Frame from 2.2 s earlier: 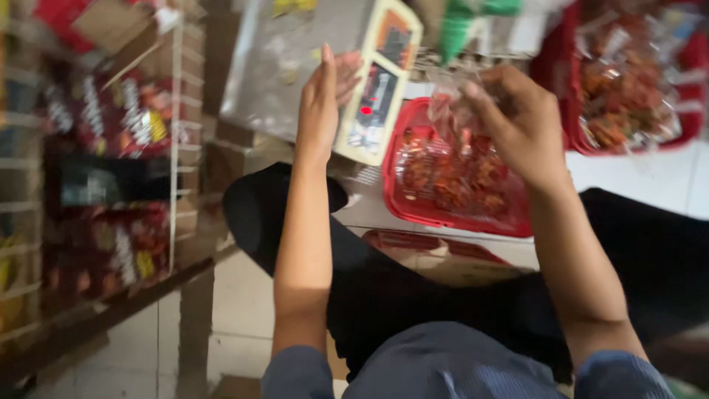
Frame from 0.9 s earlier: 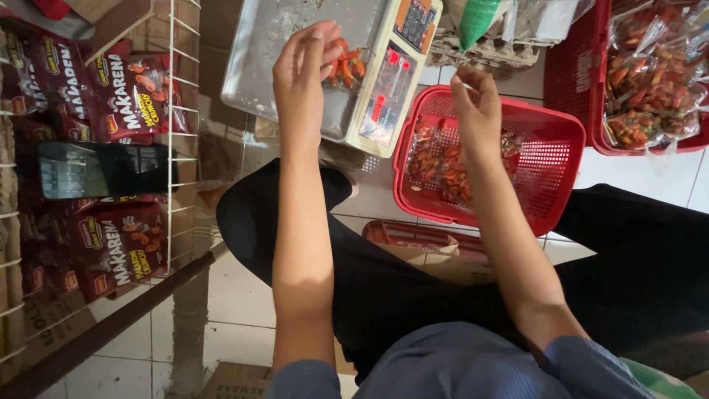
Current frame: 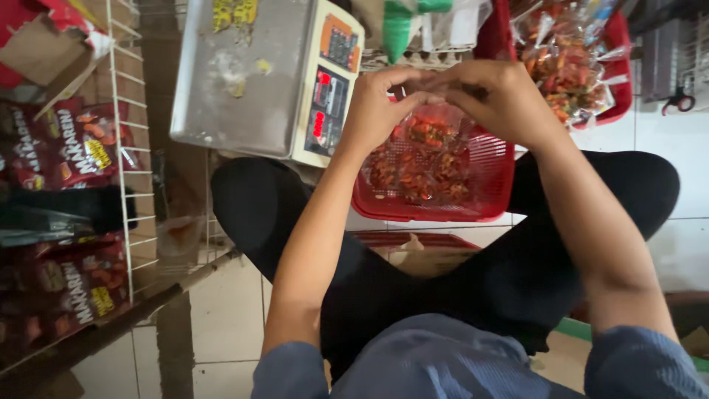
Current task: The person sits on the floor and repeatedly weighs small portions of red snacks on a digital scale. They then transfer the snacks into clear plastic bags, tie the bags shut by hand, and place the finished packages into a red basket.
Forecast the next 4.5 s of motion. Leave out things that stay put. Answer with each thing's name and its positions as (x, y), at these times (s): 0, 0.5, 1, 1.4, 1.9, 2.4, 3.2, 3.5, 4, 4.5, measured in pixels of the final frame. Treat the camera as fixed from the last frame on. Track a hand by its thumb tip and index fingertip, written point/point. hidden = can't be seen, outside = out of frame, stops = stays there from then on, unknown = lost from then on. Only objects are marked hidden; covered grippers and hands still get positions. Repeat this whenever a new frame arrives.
clear plastic bag of red chilies: (430, 122) (447, 90) (457, 111) (480, 122) (481, 137) (427, 98) (428, 81) (437, 95) (438, 91) (450, 104)
left hand: (432, 99)/(429, 77) (443, 87)/(439, 77) (454, 161)/(466, 85) (471, 109)/(487, 117) (468, 101)/(468, 128) (377, 68)/(398, 71) (385, 71)/(381, 81) (403, 76)/(411, 83) (401, 78)/(417, 76) (433, 83)/(434, 110)
right hand: (445, 96)/(436, 80) (465, 96)/(461, 74) (458, 103)/(458, 93) (479, 80)/(476, 75) (504, 60)/(499, 58) (432, 170)/(429, 97) (425, 153)/(458, 81) (456, 108)/(464, 75) (452, 116)/(453, 88) (466, 115)/(483, 72)

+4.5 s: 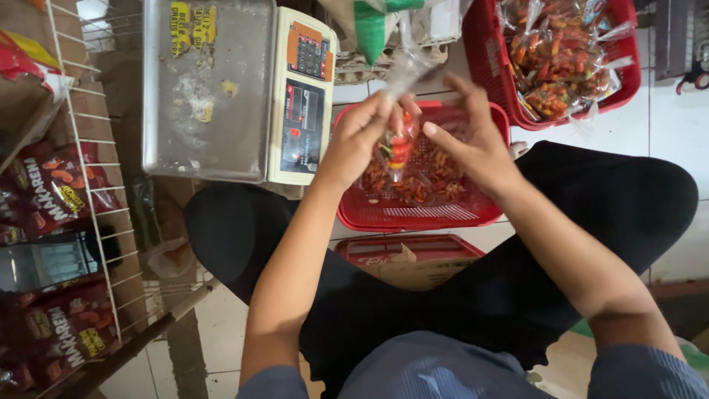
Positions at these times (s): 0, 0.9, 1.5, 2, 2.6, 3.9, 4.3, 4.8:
clear plastic bag of red chilies: (399, 135) (416, 134) (422, 148) (404, 82) (402, 104) (425, 156) (406, 136) (412, 153)
left hand: (389, 104)/(395, 130) (416, 134)/(419, 119) (416, 142)/(426, 130) (381, 98)/(378, 92) (400, 105)/(397, 93) (422, 137)/(414, 128) (410, 115)/(402, 106) (410, 128)/(405, 120)
right hand: (432, 131)/(449, 81) (444, 117)/(446, 123) (480, 111)/(474, 111) (389, 117)/(386, 117) (424, 104)/(420, 93) (432, 131)/(426, 123) (420, 121)/(419, 114) (431, 131)/(424, 109)

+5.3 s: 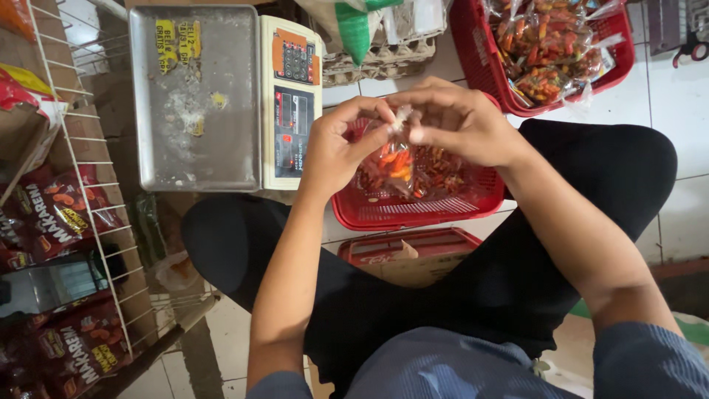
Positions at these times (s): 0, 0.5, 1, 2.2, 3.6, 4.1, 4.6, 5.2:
clear plastic bag of red chilies: (392, 162) (408, 145) (413, 127) (415, 125) (409, 112) (419, 119) (552, 33) hidden
left hand: (390, 130)/(390, 118) (409, 123)/(398, 120) (417, 122)/(405, 118) (418, 119)/(412, 113) (393, 104)/(381, 103) (398, 103)/(395, 96) (409, 103)/(414, 102) (413, 119)/(416, 117)
right hand: (414, 137)/(400, 108) (410, 107)/(410, 102) (417, 97)/(426, 93) (428, 89)/(423, 84) (426, 85)/(417, 71) (439, 108)/(431, 115) (564, 42)/(568, 37) (479, 97)/(470, 87)

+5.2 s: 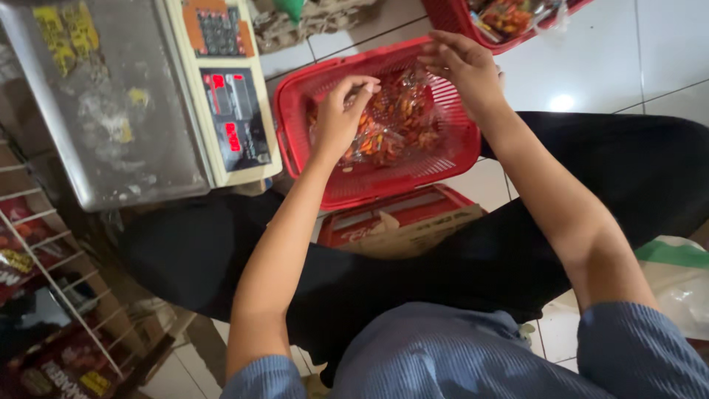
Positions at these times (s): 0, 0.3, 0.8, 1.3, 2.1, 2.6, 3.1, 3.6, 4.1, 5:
clear plastic bag of red and orange chilies: (377, 144) (377, 144) (377, 144) (370, 125) (355, 110) (59, 123) (90, 140) (90, 140) (90, 140) (298, 103)
left hand: (370, 87)/(373, 83) (347, 92)/(351, 89) (323, 97)/(328, 93) (324, 94)/(330, 90) (291, 86)/(291, 75) (24, 135)/(25, 117) (54, 132)/(60, 116) (52, 130)/(65, 115) (39, 138)/(47, 121) (276, 87)/(269, 76)
right hand: (445, 48)/(434, 35) (394, 91)/(387, 75) (387, 155)/(388, 107) (383, 127)/(391, 112) (359, 94)/(359, 81) (173, 99)/(131, 101) (223, 86)/(219, 69) (245, 67)/(238, 62) (197, 133)/(197, 73) (325, 74)/(331, 71)

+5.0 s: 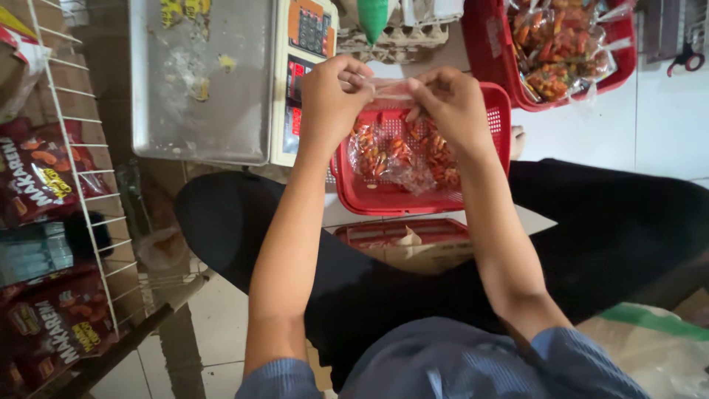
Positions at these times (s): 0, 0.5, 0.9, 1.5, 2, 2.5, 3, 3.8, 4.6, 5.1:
clear plastic bag of red and orange chilies: (387, 102) (357, 93) (202, 18) (188, 33) (188, 33) (188, 33) (329, 96) (376, 71) (341, 71) (301, 94)
left hand: (369, 85)/(368, 75) (336, 70)/(337, 59) (145, 31)/(149, 3) (109, 68)/(127, 46) (183, 56)/(202, 40) (232, 63)/(223, 43) (341, 68)/(333, 50) (361, 91)/(361, 67) (352, 88)/(346, 55) (329, 90)/(320, 62)
right hand: (413, 85)/(415, 85) (392, 60)/(393, 63) outside (322, 25)/(319, 21) (339, 32)/(334, 30) (308, 86)/(299, 25) (349, 62)/(346, 59) (408, 132)/(404, 121) (393, 54)/(396, 40) (348, 101)/(327, 28)

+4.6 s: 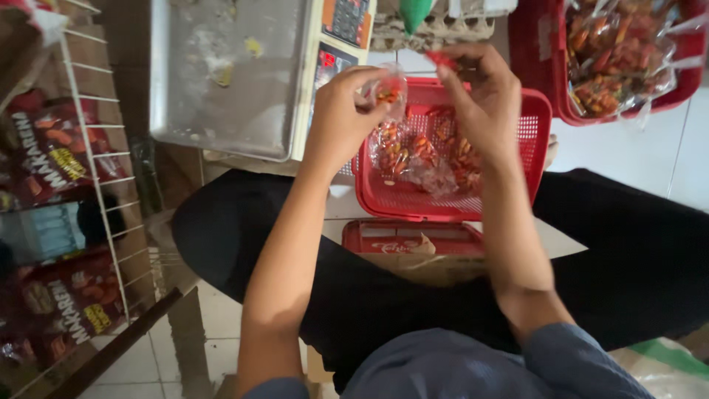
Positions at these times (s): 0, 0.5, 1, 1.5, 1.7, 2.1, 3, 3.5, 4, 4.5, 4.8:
clear plastic bag of red and orange chilies: (385, 95) (342, 125) (203, 102) (176, 83) (176, 83) (176, 83) (449, 140) (488, 151) (489, 154) (500, 165) (501, 202)
left hand: (389, 104)/(388, 68) (366, 108)/(360, 76) (131, 65)/(143, 37) (177, 61)/(186, 42) (249, 62)/(250, 44) (255, 63)/(256, 46) (429, 93)/(427, 45) (482, 126)/(470, 121) (477, 109)/(463, 103) (474, 121)/(462, 117) (471, 156)/(468, 123)
right hand: (439, 72)/(445, 57) (388, 126)/(377, 48) (257, 14)/(256, 15) (344, 39)/(348, 21) (349, 47)/(348, 35) (368, 45)/(366, 37) (439, 74)/(449, 58) (505, 118)/(502, 105) (515, 146)/(503, 128) (517, 166)/(524, 149) (514, 193)/(511, 178)

